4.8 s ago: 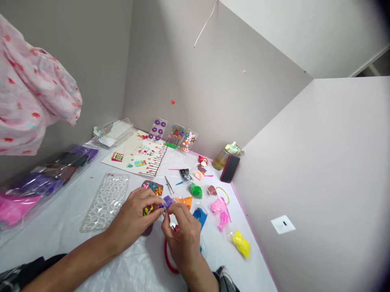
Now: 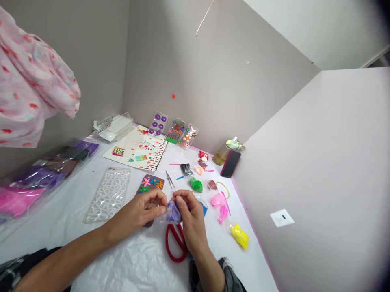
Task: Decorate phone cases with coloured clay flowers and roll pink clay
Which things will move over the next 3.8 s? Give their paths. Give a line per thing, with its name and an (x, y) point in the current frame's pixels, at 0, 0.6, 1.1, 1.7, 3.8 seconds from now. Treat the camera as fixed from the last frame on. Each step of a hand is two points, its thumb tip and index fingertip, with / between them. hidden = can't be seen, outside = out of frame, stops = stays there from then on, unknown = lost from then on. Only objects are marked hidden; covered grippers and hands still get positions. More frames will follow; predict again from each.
small bag of purple clay: (173, 212) (164, 203) (165, 211) hidden (215, 225)
left hand: (170, 206)/(164, 207) (160, 205)/(157, 208) (166, 204)/(166, 208) (167, 208)/(166, 213) (175, 234)/(181, 219)
right hand: (178, 195)/(173, 197) (173, 207)/(168, 211) (171, 210)/(166, 217) (168, 213)/(162, 221) (163, 250)/(164, 227)

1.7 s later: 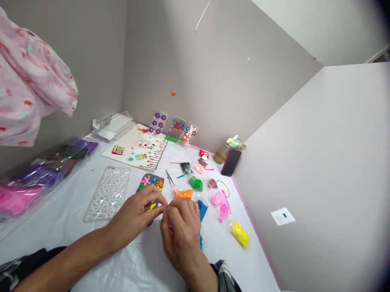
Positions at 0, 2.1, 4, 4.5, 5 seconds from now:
clear phone case with white pattern: (107, 193) (107, 193) (103, 205) (112, 252) (122, 261)
red-handled scissors: (173, 234) (173, 234) (194, 217) (192, 222) (192, 222)
small bag of teal clay: (201, 242) (201, 242) (213, 239) stops
left hand: (167, 207)/(166, 212) (175, 232)/(181, 218) (97, 236)/(106, 205) outside/(128, 252) (119, 264)/(118, 266)
right hand: (168, 212)/(162, 220) (163, 249)/(163, 226) (186, 231)/(178, 217) (152, 242)/(140, 240) (150, 219)/(147, 213)

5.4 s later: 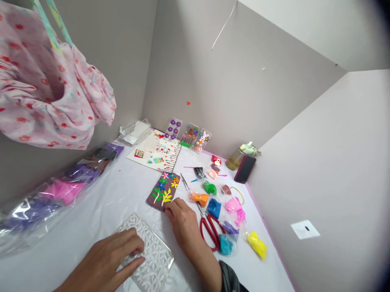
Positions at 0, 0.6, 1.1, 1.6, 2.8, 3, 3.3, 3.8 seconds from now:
lump of purple clay: hidden hidden (135, 227) hidden (172, 207) (173, 207) stops
left hand: (142, 257)/(141, 259) (143, 255)/(139, 262) (141, 221)/(148, 213) (153, 203)/(168, 198) (151, 203)/(150, 205) stops
right hand: (169, 211)/(164, 210) (170, 211)/(163, 211) (169, 209)/(166, 212) (162, 218)/(157, 209) (173, 210)/(170, 208) (172, 212)/(168, 210) (177, 206)/(173, 205) (177, 205)/(174, 206)

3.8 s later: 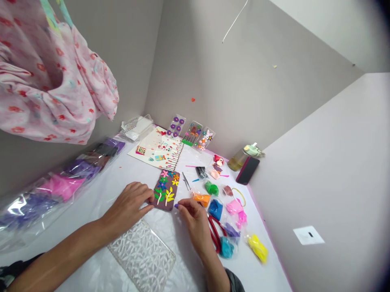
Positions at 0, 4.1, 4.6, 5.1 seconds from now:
lump of purple clay: (177, 206) (155, 265) (155, 256) (157, 260)
left hand: (153, 203)/(151, 206) (149, 265)/(146, 265) (149, 257)/(154, 257) (144, 266)/(155, 262)
right hand: (179, 206)/(176, 206) (154, 267)/(150, 263) (147, 260)/(147, 256) (147, 266)/(142, 267)

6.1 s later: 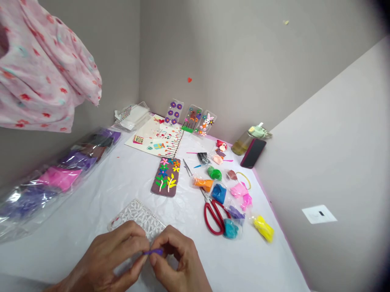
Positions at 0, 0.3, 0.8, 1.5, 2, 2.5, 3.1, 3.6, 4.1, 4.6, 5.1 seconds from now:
lump of purple clay: (157, 252) (169, 236) (174, 230) (173, 232) (171, 233) (167, 234) (166, 231) (159, 242) (169, 230) stops
small purple clay petal: hidden (136, 224) hidden hidden hidden (136, 214) (136, 212) stops
left hand: (140, 246)/(145, 252) (133, 224)/(138, 223) (132, 220)/(122, 231) (134, 219)/(124, 228) (134, 218)/(124, 228) (136, 216)/(136, 213) (142, 231)/(147, 218) (145, 235)/(149, 243) (138, 227)/(145, 228) (128, 218)/(120, 238) (130, 219)/(116, 240)
right hand: (145, 263)/(147, 268) (166, 239)/(159, 241) (171, 228)/(165, 233) (164, 235)/(164, 234) (163, 237)/(161, 235) (159, 241)/(159, 233) (161, 234)/(161, 234) (150, 255)/(152, 258) (166, 226)/(159, 229) (166, 229)/(159, 231) (166, 230)/(158, 231)

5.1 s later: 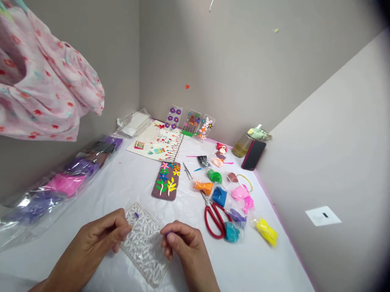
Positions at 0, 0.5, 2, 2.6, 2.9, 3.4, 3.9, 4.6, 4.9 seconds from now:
lump of purple clay: (168, 234) (167, 236) (167, 237) (166, 236) (165, 237) (165, 236) (161, 241) (161, 247) (161, 250)
left hand: (131, 222)/(117, 244) (129, 220)/(122, 235) (133, 222)/(134, 218) (134, 222)/(134, 218) (136, 222)/(135, 220) (136, 223)/(135, 220) (145, 246)/(148, 233) (142, 234)/(146, 231) (142, 230)/(150, 227)
right hand: (165, 233)/(159, 234) (164, 233)/(158, 235) (166, 232)/(158, 237) (166, 231)/(157, 239) (165, 232)/(156, 240) (166, 231)/(160, 233) (158, 241)/(161, 239) outside (159, 250)/(157, 251)

